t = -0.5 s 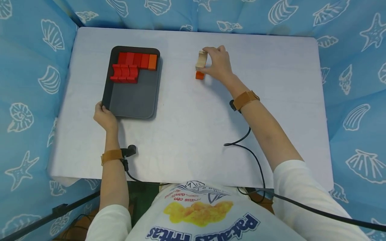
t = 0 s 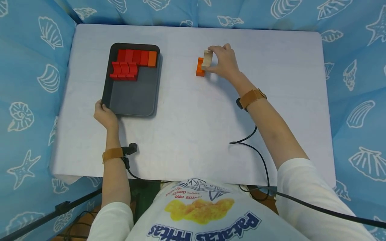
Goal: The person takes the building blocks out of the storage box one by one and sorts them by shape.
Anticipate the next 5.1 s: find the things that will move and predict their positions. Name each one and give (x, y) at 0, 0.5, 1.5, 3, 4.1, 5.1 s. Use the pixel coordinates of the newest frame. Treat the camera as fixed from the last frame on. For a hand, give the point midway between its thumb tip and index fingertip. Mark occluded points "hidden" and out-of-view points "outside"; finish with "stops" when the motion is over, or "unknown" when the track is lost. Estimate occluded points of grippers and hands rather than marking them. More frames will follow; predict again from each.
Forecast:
beige arch block: (207, 60) (210, 63) (208, 67) (207, 67) (203, 66) (203, 66)
right hand: (208, 60) (212, 65) (211, 67) (211, 66) (198, 58) (163, 59)

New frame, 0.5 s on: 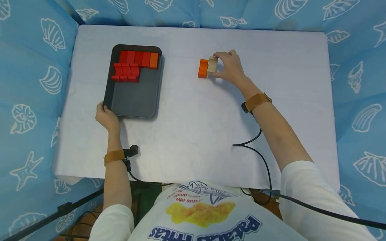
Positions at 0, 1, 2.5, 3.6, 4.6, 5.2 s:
beige arch block: (212, 65) (210, 68) (209, 68) (205, 68) stops
right hand: (214, 66) (213, 68) (213, 67) (200, 60) (164, 60) (152, 66)

